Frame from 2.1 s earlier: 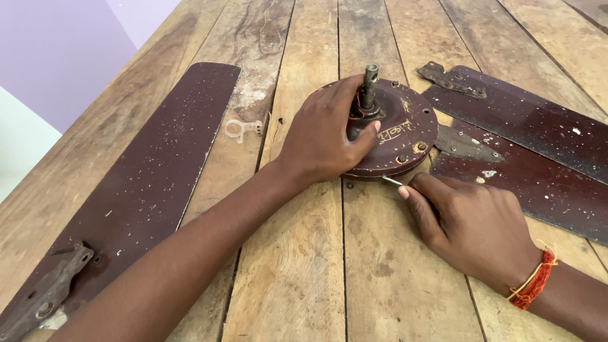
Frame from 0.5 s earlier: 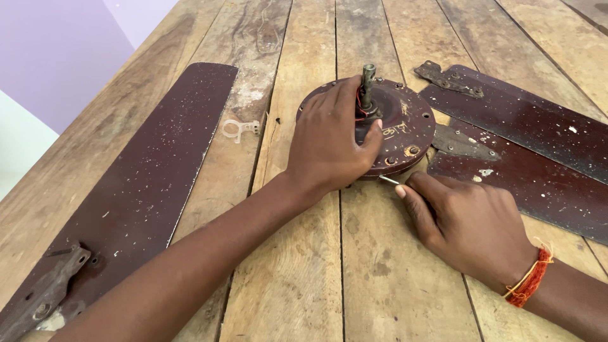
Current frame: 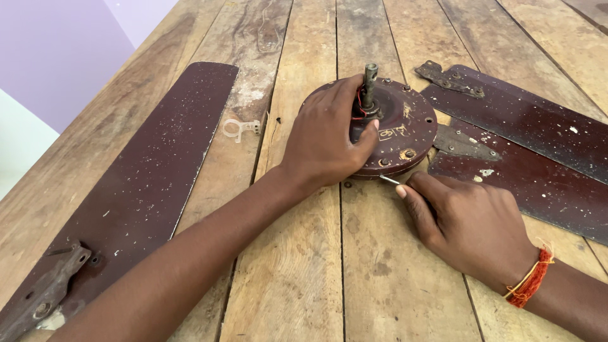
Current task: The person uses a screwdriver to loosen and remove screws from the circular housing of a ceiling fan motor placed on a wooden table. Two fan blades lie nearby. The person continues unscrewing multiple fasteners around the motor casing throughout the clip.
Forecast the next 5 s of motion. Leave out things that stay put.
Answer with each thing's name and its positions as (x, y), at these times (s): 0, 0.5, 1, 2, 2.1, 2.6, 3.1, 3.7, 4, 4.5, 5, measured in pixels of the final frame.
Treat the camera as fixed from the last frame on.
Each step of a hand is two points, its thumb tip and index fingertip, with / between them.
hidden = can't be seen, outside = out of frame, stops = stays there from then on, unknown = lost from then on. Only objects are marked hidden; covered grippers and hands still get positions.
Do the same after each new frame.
left hand: (372, 127)/(359, 79) (371, 126)/(358, 78) (386, 126)/(353, 78) (376, 126)/(356, 78) (377, 129)/(358, 81) (372, 126)/(359, 80) (371, 125)/(358, 82) (386, 124)/(354, 77) (383, 127)/(359, 79) (377, 128)/(358, 78) (372, 129)/(361, 81)

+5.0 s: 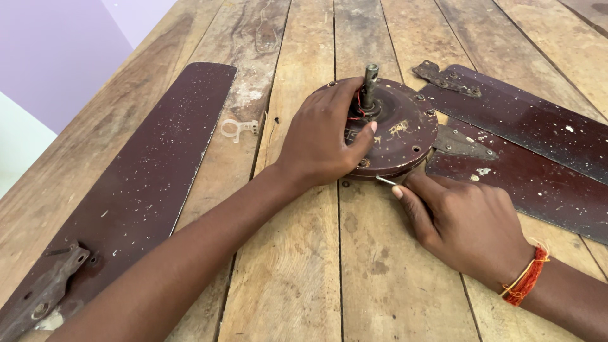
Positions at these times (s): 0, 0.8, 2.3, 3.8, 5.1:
left hand: (369, 130)/(358, 82) (384, 124)/(353, 78) (370, 127)/(362, 85) (380, 126)/(359, 83) (370, 128)/(365, 83)

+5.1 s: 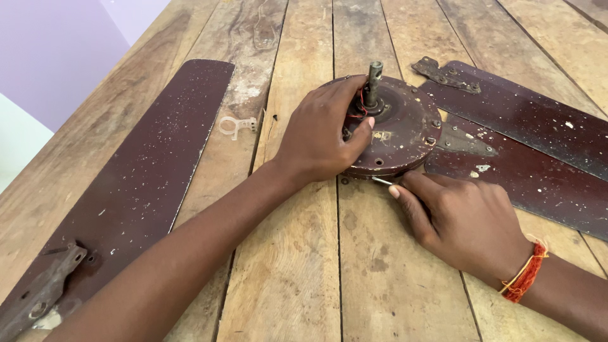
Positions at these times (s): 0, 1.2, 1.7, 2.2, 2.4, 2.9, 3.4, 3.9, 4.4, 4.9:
left hand: (368, 124)/(364, 78) (380, 126)/(358, 79) (374, 125)/(358, 76) (370, 126)/(360, 76) (367, 127)/(362, 78) (365, 126)/(368, 81) (358, 126)/(367, 78) (354, 121)/(367, 83) (356, 124)/(363, 92) (396, 121)/(364, 76)

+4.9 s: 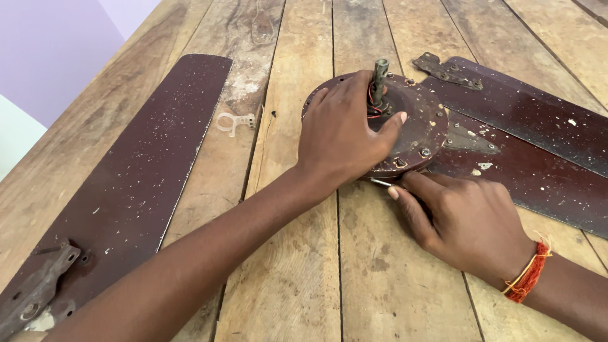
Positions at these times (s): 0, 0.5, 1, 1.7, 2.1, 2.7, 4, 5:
left hand: (400, 118)/(367, 73) (386, 114)/(382, 91) (383, 114)/(380, 93) (379, 112)/(380, 90) (394, 115)/(367, 63) (383, 114)/(372, 85) (379, 114)/(381, 91) (374, 114)/(378, 93)
right hand: (394, 196)/(402, 191) (393, 198)/(405, 194) (393, 197)/(407, 196) (394, 198)/(411, 198) (396, 196)/(412, 199) (395, 197)/(412, 196) (396, 199)/(415, 200) (396, 199)/(418, 201)

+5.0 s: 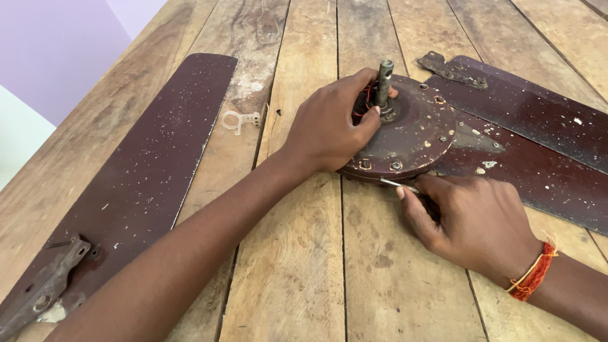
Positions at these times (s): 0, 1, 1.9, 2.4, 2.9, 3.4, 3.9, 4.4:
blue screwdriver with red cap: (399, 185) (401, 186) (407, 174) (469, 174) (436, 199) (525, 129) (507, 145) (490, 137)
left hand: (377, 112)/(381, 90) (378, 112)/(381, 92) (375, 114)/(379, 94) (374, 115)/(376, 84) (375, 115)/(374, 77) (372, 114)/(378, 88) (373, 116)/(371, 77) (376, 114)/(379, 78)
right hand: (399, 197)/(421, 199) (398, 197)/(423, 206) (413, 184)/(422, 193) (449, 168)/(485, 118) (458, 178)/(443, 154) (485, 126)/(455, 132) (475, 127)/(452, 116) (455, 121)/(466, 114)

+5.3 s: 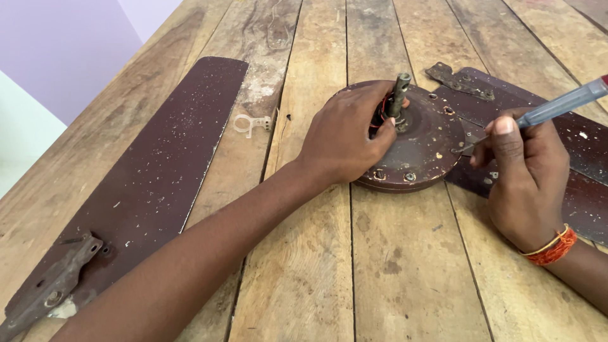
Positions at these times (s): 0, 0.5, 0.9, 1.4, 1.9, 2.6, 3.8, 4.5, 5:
blue screwdriver with red cap: (527, 120) (520, 126) (527, 130) (535, 123) (532, 124) (518, 116) (518, 115) (508, 117) (504, 112)
right hand: (501, 123)/(491, 135) (480, 133)/(476, 136) (484, 128)/(483, 129) (500, 124)/(490, 137) (494, 129)/(487, 122) (480, 133)/(479, 138) (483, 131)/(472, 120) (474, 137)/(476, 137) (465, 141)/(474, 139)

